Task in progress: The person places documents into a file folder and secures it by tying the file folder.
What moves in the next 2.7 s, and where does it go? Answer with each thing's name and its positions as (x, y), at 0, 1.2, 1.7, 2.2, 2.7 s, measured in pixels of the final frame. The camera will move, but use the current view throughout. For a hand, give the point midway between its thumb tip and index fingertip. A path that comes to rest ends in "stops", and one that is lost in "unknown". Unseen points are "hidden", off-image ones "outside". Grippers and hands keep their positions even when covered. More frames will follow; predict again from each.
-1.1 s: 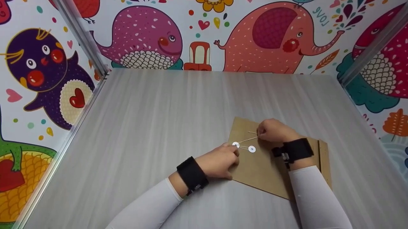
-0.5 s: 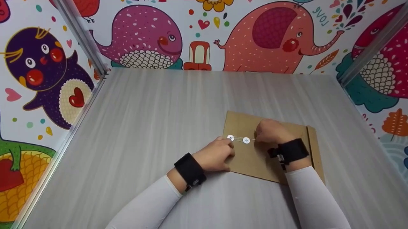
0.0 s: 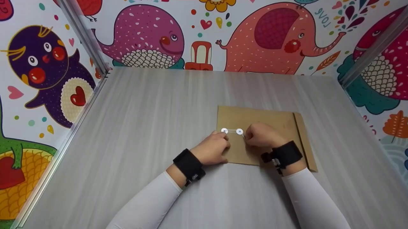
brown paper file folder with string tie: (263, 137) (264, 142) (265, 146) (265, 147) (263, 150)
left hand: (227, 161) (226, 162) (229, 157) (221, 152) (213, 145)
right hand: (251, 144) (237, 132) (234, 137) stops

